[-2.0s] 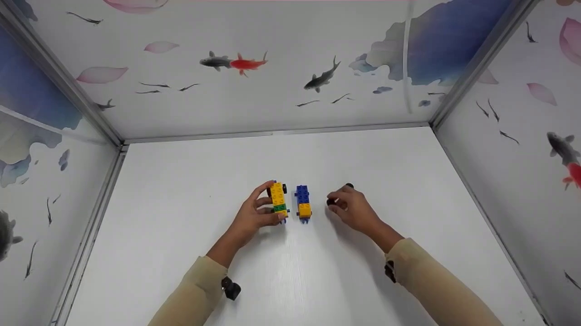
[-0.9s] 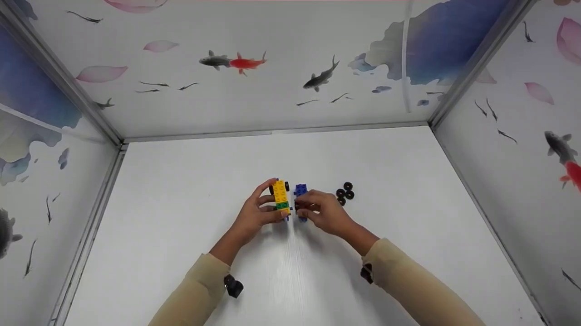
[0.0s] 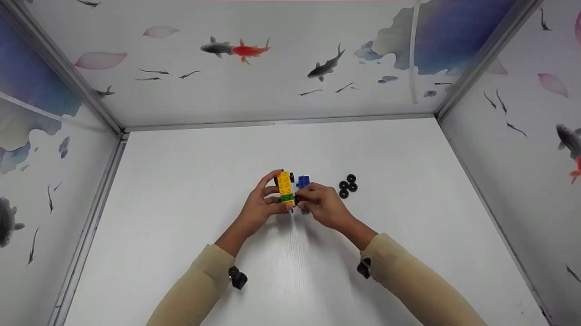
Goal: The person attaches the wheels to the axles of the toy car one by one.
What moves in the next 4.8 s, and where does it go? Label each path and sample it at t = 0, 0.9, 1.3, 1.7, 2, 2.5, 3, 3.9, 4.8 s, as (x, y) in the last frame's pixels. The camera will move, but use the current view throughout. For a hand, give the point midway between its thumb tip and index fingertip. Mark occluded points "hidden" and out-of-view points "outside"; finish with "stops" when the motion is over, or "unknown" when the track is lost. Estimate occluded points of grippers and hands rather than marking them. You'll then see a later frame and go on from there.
yellow and green toy car: (286, 189) (286, 191) (278, 190) (275, 192) (270, 194) (267, 195) (266, 195) hidden (265, 190)
black toy wheel: (297, 199) (296, 200) (288, 200) (283, 203) (278, 204) (276, 205) (274, 205) hidden hidden
left hand: (291, 188) (292, 189) (284, 188) (281, 190) (276, 192) (274, 193) (272, 193) (299, 188) (320, 197)
right hand: (300, 200) (298, 202) (303, 199) (304, 199) (303, 199) (307, 198) (313, 198) (333, 193) (335, 194)

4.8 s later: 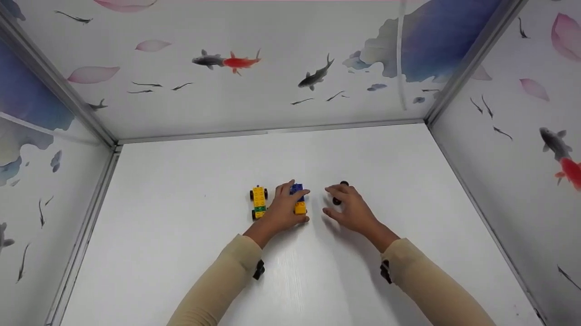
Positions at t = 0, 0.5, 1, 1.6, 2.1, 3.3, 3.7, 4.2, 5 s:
blue and yellow toy car: (299, 200) (298, 200) (291, 196) (287, 198) (284, 197) (283, 198) (285, 199) stops
black toy wheel: (344, 184) (344, 184) (344, 184) (344, 185) (344, 185) (355, 192) (330, 188) (307, 188) (299, 189)
left hand: (314, 204) (310, 203) (306, 201) (297, 189) (291, 191) (289, 193) (287, 195) (289, 196) (292, 197)
right hand: (328, 201) (327, 200) (332, 199) (342, 194) (346, 194) (355, 191) (332, 190) (309, 190) (302, 191)

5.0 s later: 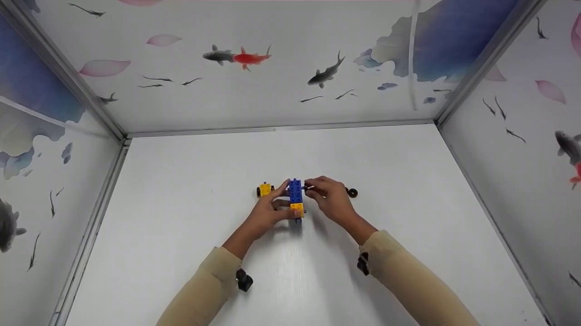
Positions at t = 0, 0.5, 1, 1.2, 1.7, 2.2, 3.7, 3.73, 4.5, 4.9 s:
right hand: (309, 189) (311, 188) (310, 189) (309, 190) (308, 191) (308, 185) (325, 192) (326, 193) (354, 195) (359, 198)

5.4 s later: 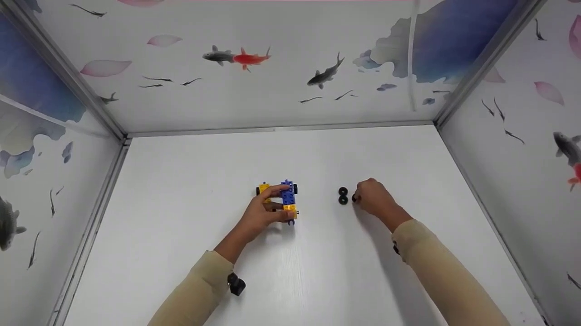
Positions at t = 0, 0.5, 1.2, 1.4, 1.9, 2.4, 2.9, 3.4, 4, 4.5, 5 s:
black toy wheel: (355, 198) (354, 198) (354, 199) (354, 198) (354, 197) (354, 197) (353, 193) (326, 192) (304, 199) stops
left hand: (295, 200) (290, 205) (288, 203) (287, 202) (283, 198) (284, 193) (285, 189) (289, 188) (294, 187) (296, 187) (299, 189)
right hand: (361, 200) (361, 200) (361, 200) (361, 199) (363, 200) (361, 201) (355, 194) (328, 198) (307, 204) stops

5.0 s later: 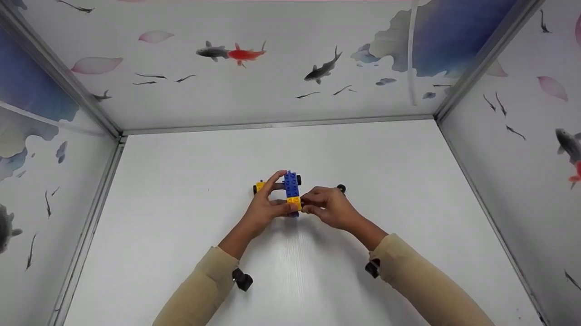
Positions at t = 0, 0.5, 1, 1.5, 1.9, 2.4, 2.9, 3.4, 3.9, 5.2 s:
black toy wheel: (299, 179) (300, 180) hidden hidden hidden (311, 197) (302, 208) (285, 214) (283, 211) hidden
black toy wheel: (302, 203) (304, 204) (306, 211) (308, 214) (305, 214) (294, 212) (287, 201) (279, 190) hidden (281, 187)
left hand: (296, 188) (298, 186) (299, 188) (302, 191) (302, 194) (293, 191) (286, 179) (292, 182) (298, 185) (296, 191)
right hand: (304, 207) (305, 208) (305, 181) (299, 181) (302, 180) (308, 185) (308, 200) (299, 215) (297, 215) (312, 209)

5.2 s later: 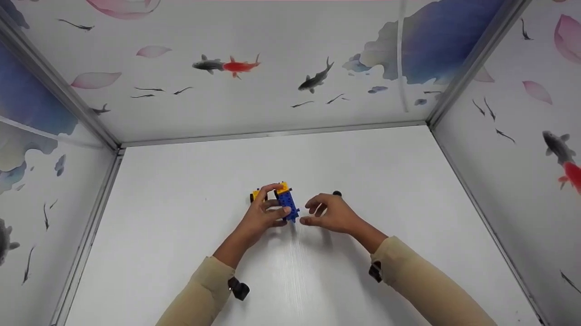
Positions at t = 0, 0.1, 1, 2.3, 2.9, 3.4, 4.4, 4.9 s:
black toy wheel: (337, 194) (337, 194) (339, 195) (333, 196) (308, 193) (300, 193) stops
right hand: (309, 215) (313, 212) (346, 199) (335, 198) (311, 196) (302, 196) stops

